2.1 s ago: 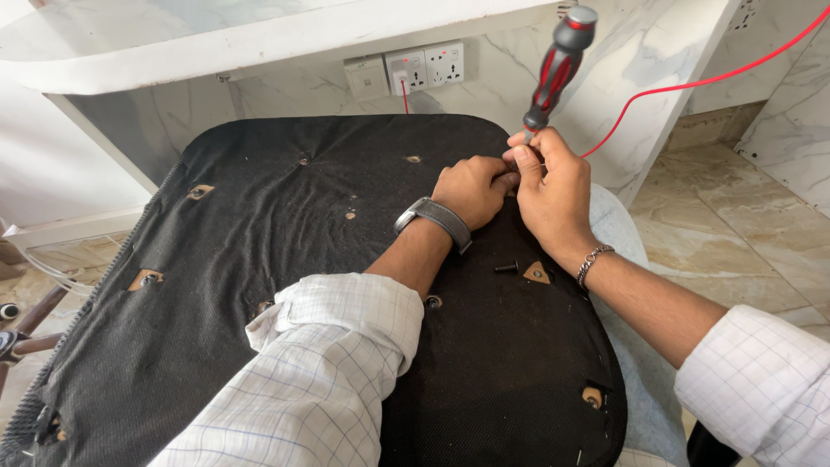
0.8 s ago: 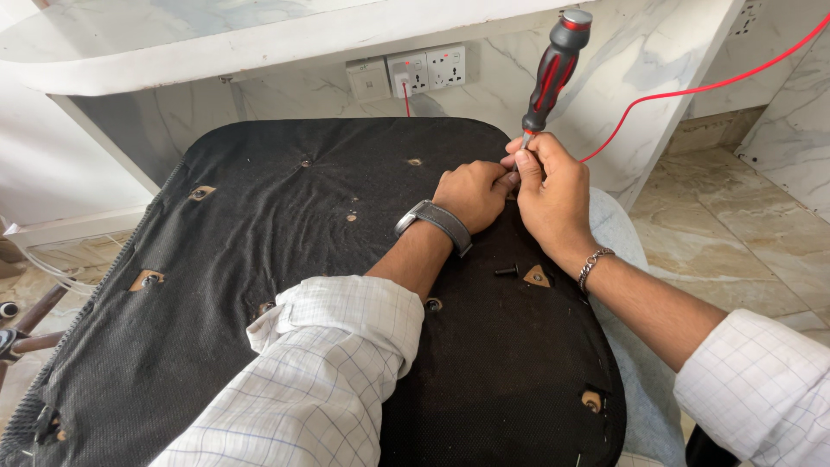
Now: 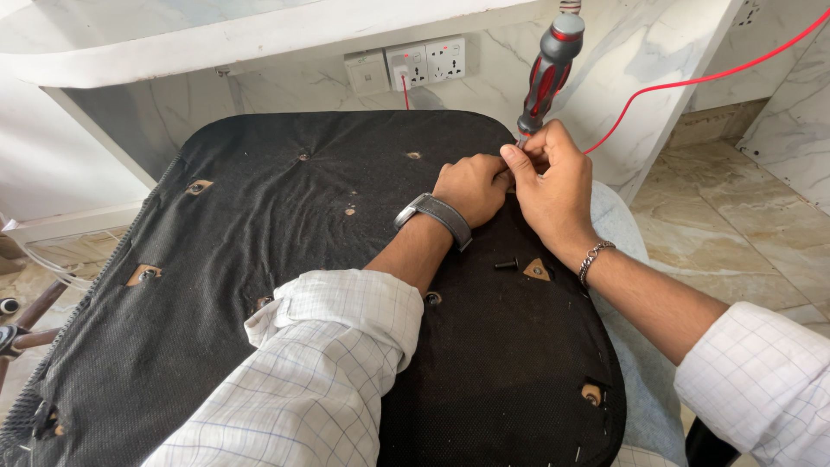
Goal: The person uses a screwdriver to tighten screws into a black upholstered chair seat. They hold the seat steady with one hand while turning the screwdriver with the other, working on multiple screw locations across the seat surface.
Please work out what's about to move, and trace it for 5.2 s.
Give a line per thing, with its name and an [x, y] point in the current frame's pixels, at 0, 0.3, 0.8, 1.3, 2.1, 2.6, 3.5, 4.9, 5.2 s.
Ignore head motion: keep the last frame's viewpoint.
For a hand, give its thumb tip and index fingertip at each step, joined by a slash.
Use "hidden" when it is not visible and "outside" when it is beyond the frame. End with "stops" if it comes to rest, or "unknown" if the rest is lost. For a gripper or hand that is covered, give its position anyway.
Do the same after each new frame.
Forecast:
right hand: [508, 148]/[525, 152] [516, 147]/[508, 138] [514, 140]/[516, 140] [506, 148]/[523, 154] [509, 145]/[508, 143] [507, 145]/[506, 140] [505, 147]/[521, 155] [510, 141]/[514, 141] [511, 143]/[513, 147]

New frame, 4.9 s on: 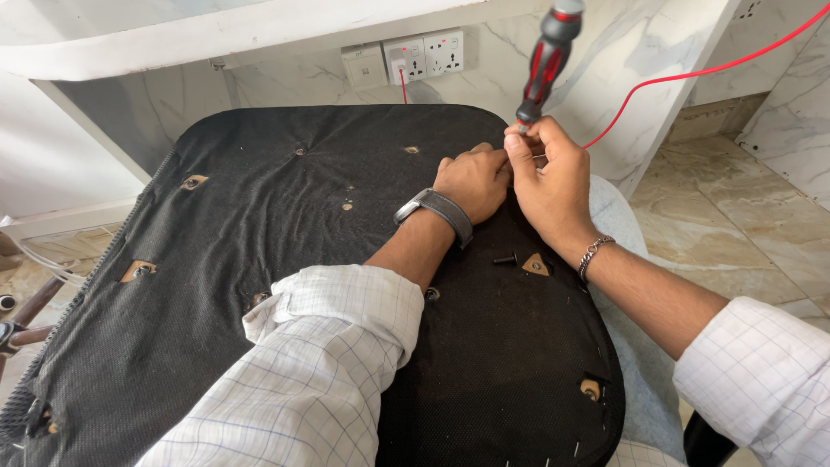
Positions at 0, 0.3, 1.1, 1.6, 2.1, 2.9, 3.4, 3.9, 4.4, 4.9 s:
right hand: [510, 137]/[513, 137] [510, 139]/[512, 142] [518, 133]/[512, 137] [518, 132]/[511, 139] [528, 131]/[516, 141] [511, 138]/[512, 136] [504, 139]/[514, 143] [505, 143]/[512, 139] [511, 139]/[526, 144] [519, 132]/[516, 139]

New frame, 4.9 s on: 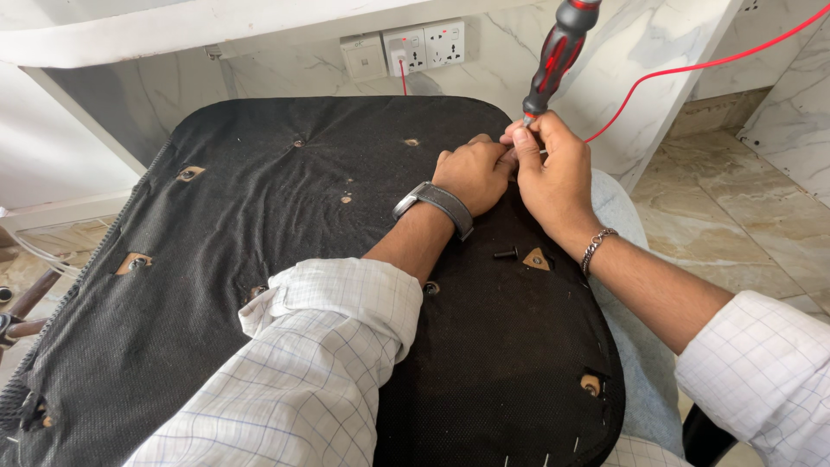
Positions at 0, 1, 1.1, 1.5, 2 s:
red and black screwdriver: [549, 71] [523, 72] [533, 77] [539, 70] [548, 75]

